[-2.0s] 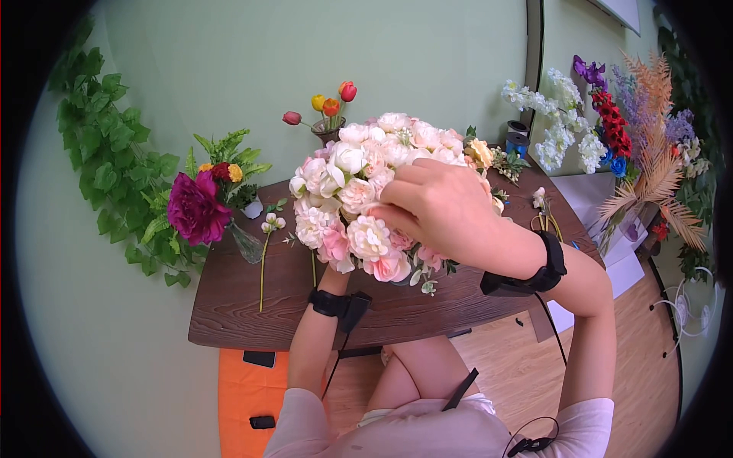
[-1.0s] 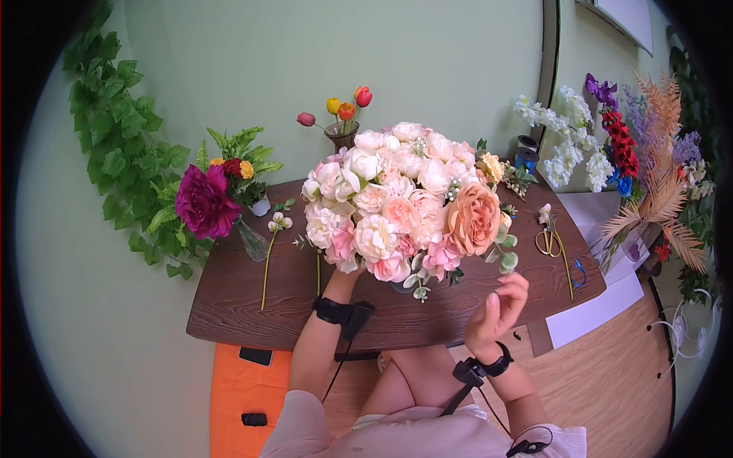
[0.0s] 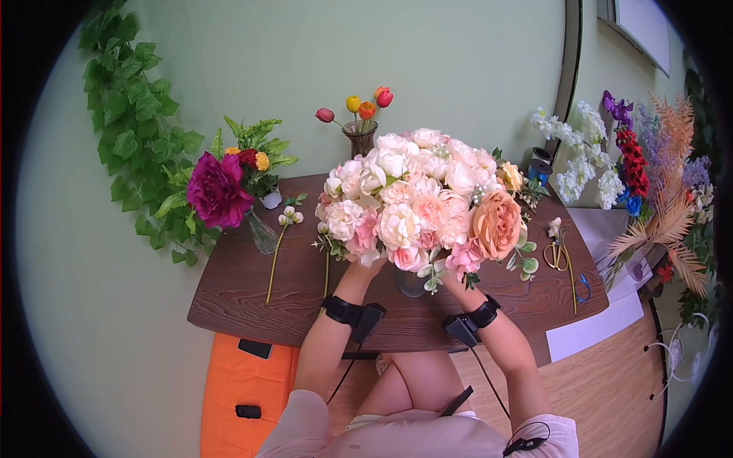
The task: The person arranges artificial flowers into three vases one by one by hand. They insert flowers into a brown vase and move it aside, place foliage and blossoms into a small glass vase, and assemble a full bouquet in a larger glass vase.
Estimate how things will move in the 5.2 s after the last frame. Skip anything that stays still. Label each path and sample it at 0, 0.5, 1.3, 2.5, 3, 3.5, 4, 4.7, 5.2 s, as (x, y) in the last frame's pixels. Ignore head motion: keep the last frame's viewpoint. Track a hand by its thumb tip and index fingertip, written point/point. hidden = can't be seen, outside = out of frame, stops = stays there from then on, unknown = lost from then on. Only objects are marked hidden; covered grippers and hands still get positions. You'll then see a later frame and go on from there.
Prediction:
pink and white bouquet in glass vase: (419, 206) (421, 205) (421, 204) (421, 204) (421, 204) (430, 199) (440, 197) (455, 200) (476, 209)
pale pink two-bloom flower stem: (328, 270) (328, 270) (325, 266) (618, 253) (651, 187) (665, 195) (672, 201) (613, 208) (582, 171)
left hand: (393, 240)/(379, 209) (399, 244)/(388, 221) (331, 277)/(317, 270) (475, 311)/(490, 286) (499, 262)/(494, 208) (485, 283)/(504, 240) (480, 292)/(504, 248) (472, 289)/(493, 248) (457, 298)/(479, 276)
right hand: (415, 250)/(417, 235) (420, 259)/(423, 244) (448, 290)/(454, 270) (569, 268)/(545, 248) (676, 201)/(667, 181) (643, 204)/(628, 191) (598, 219)/(586, 205) (539, 220)/(538, 209) (522, 174)/(525, 179)

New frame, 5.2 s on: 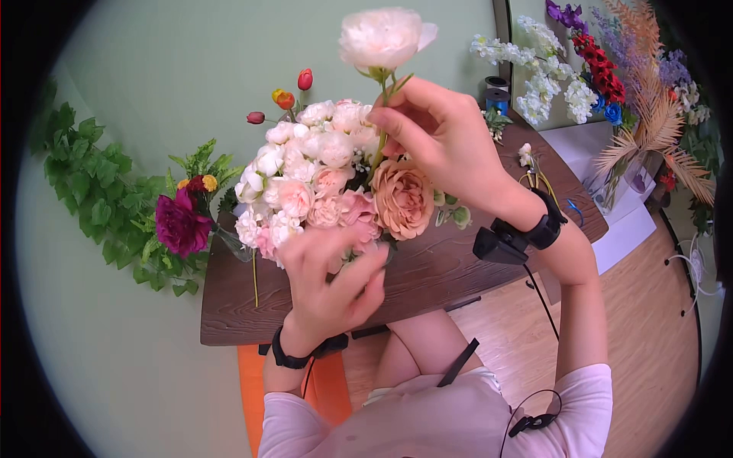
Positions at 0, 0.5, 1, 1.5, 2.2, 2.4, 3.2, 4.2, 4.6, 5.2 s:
pale pink two-bloom flower stem: (386, 86) (396, 89) (375, 134) (361, 152) (346, 159) (350, 161) (362, 182) (353, 181) stops
white three-bud flower stem: (254, 268) (254, 268) (254, 268) (254, 268) (254, 268) (254, 268) (254, 268) (254, 268) (254, 268) (250, 249)
right hand: (380, 118)/(393, 120) (381, 123)/(385, 125) (366, 162)/(372, 152) (357, 179)/(358, 144) (389, 162)/(357, 167) (378, 164)/(354, 164) (384, 205)/(368, 193) (402, 200)/(383, 164) (459, 206)/(448, 185) (447, 264)/(441, 263)

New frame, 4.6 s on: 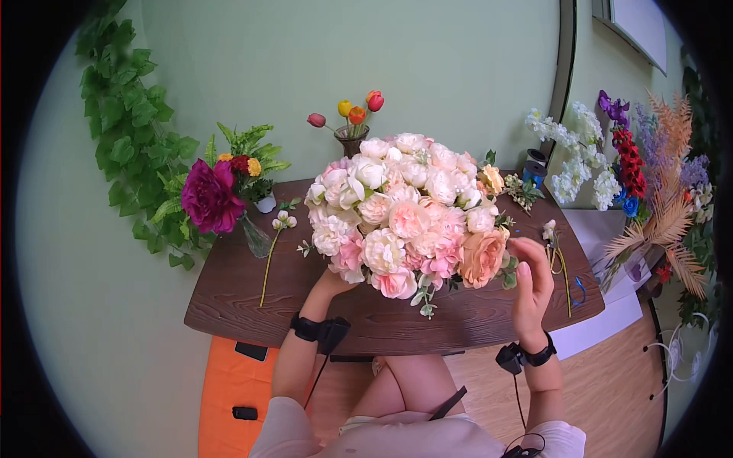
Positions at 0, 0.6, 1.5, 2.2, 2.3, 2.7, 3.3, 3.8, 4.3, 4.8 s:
white three-bud flower stem: (271, 247) (272, 248) (458, 278) (533, 320) (537, 318) (486, 308) (455, 306) (452, 309) (537, 280) (566, 262)
right hand: (521, 266)/(516, 246) (473, 312)/(467, 311) (446, 344)/(434, 320) (536, 311)/(527, 307) (541, 309)/(534, 303) (476, 278)/(469, 269) (443, 272)/(438, 263) (432, 275)/(430, 263) (530, 264)/(516, 257) (582, 268)/(581, 257)

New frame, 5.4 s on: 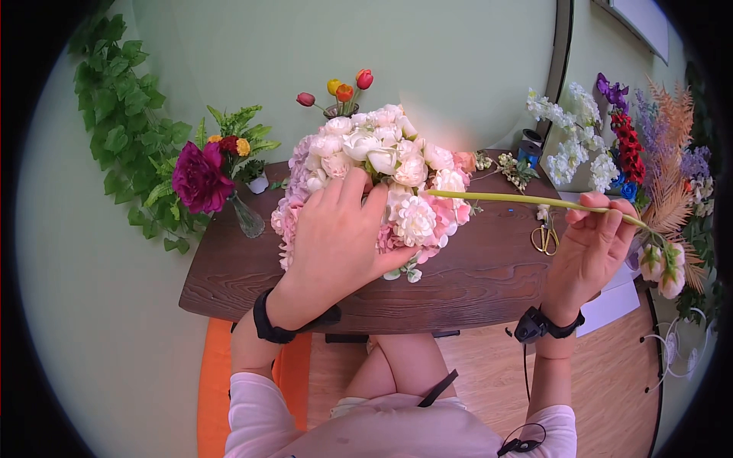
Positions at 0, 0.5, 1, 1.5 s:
pink and white bouquet in glass vase: (376, 189) (363, 184) (355, 194) (358, 185)
white three-bud flower stem: (573, 206) (537, 149) (359, 143) (456, 176)
left hand: (404, 247)/(386, 196) (397, 264)/(390, 210) (392, 264)/(388, 212) (390, 263)/(390, 213)
right hand: (619, 218)/(614, 200) (466, 167)/(468, 153) (382, 189)/(403, 185) (387, 180)/(382, 173)

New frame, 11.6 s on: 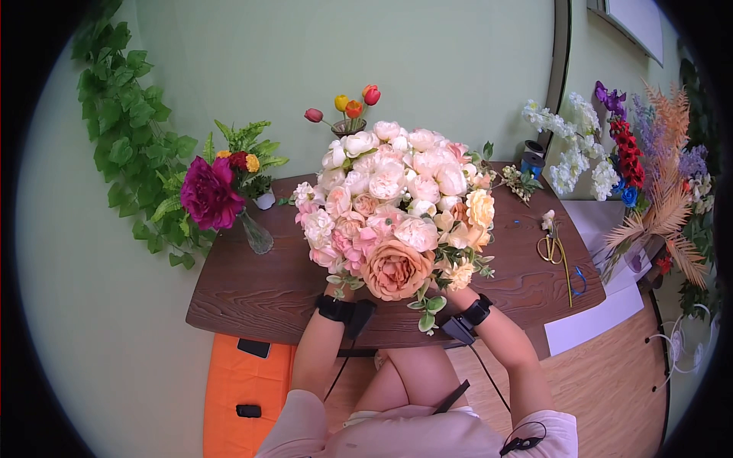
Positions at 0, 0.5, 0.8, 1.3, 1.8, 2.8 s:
small pale pink bud stem: (562, 252) (562, 252) (562, 252) (562, 252) (562, 252) (570, 239)
right hand: (429, 282)/(423, 266) (421, 287)/(415, 271) (427, 290)/(422, 275) (400, 269)/(398, 250) (432, 250)/(426, 235) (568, 237)/(572, 239)

